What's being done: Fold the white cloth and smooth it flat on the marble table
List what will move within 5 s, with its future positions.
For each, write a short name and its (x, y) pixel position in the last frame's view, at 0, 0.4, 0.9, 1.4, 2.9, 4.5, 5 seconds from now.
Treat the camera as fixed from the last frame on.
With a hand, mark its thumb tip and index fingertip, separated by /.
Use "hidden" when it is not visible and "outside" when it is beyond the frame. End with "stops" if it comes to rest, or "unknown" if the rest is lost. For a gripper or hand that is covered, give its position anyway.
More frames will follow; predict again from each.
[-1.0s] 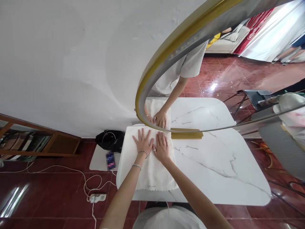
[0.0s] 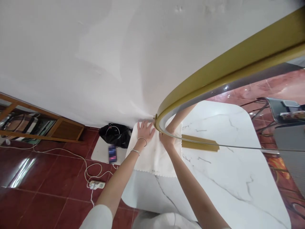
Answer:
white cloth: (155, 151) (152, 153) (153, 155) (146, 147) (152, 176) outside hidden
left hand: (154, 129)/(153, 122) (146, 136)/(147, 130) (149, 156)/(146, 144) (140, 148)/(136, 138) (149, 185)/(144, 173) outside unknown
right hand: (161, 130)/(162, 128) (156, 138)/(155, 134) (155, 157)/(157, 145) (145, 149)/(147, 138) (154, 205)/(153, 186) unknown

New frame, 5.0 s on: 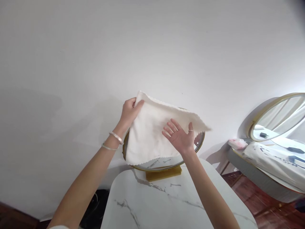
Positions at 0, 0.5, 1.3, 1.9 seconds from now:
white cloth: (157, 128) (158, 133) (156, 136) (158, 134)
left hand: (144, 104)/(141, 110) (148, 109)/(151, 105) (146, 122)/(150, 112) (153, 117)/(153, 112)
right hand: (186, 126)/(167, 121) (164, 124)/(170, 113) (149, 119)/(150, 111) (168, 121)/(177, 111)

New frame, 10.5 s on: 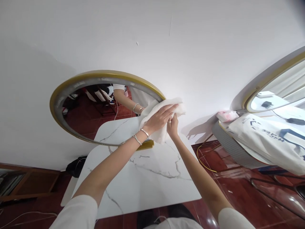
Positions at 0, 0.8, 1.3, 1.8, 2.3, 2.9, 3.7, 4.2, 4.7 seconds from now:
white cloth: (162, 118) (169, 176) (167, 186) (173, 190) (178, 189) (181, 190) (181, 192) (185, 193) (186, 191)
left hand: (168, 115)/(175, 110) (157, 177)/(162, 172) (154, 186)/(156, 176) (163, 183)/(162, 180) (179, 173)/(177, 177) (181, 180)/(181, 180) (181, 181)/(179, 183) (185, 181)/(183, 183) (179, 187)/(178, 184)
right hand: (170, 115)/(168, 110) (192, 167)/(186, 164) (187, 177)/(184, 177) (186, 177)/(183, 178) (191, 172)/(193, 176) (191, 171)/(188, 173) (186, 176)/(187, 174) (187, 177)/(188, 175) (199, 173)/(198, 167)

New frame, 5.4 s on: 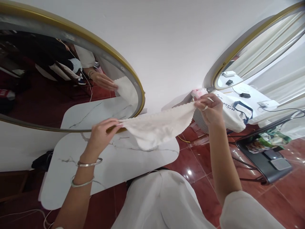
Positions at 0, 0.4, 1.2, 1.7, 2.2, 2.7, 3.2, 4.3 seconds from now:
white cloth: (157, 127) (154, 119) (157, 126) (164, 166) (154, 149) (154, 149) (152, 145) (149, 143)
left hand: (124, 126)/(124, 127) (118, 130)/(121, 128) (114, 130)/(116, 128) (116, 175)/(116, 173) (128, 132)/(127, 133) (132, 132)/(130, 133) (135, 131)/(133, 127) (142, 129)/(142, 122)
right hand: (190, 104)/(197, 100) (197, 114)/(204, 109) (203, 114)/(211, 108) (210, 145)/(215, 139) (166, 119)/(170, 117) (164, 119)/(167, 118) (156, 121)/(156, 117) (147, 130)/(149, 122)

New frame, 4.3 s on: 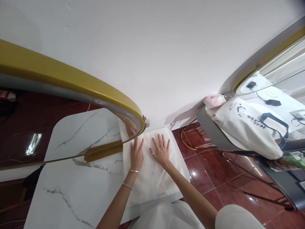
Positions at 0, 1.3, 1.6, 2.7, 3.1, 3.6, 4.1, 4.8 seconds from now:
white cloth: (152, 167) (157, 140) (158, 151) (154, 172) (125, 180) (129, 181) (97, 192) (118, 184)
left hand: (144, 148)/(144, 139) (153, 145)/(151, 137) (157, 166)/(152, 153) (142, 155)/(136, 145) (113, 163)/(107, 154) (146, 151)/(142, 140) (119, 162)/(121, 150) (114, 195)/(114, 183)
right hand: (150, 149)/(152, 138) (163, 133)/(166, 125) (166, 157)/(169, 143) (160, 180)/(160, 165) (131, 199)/(130, 178) (136, 193)/(137, 175) (101, 217)/(102, 193) (121, 205)/(120, 187)

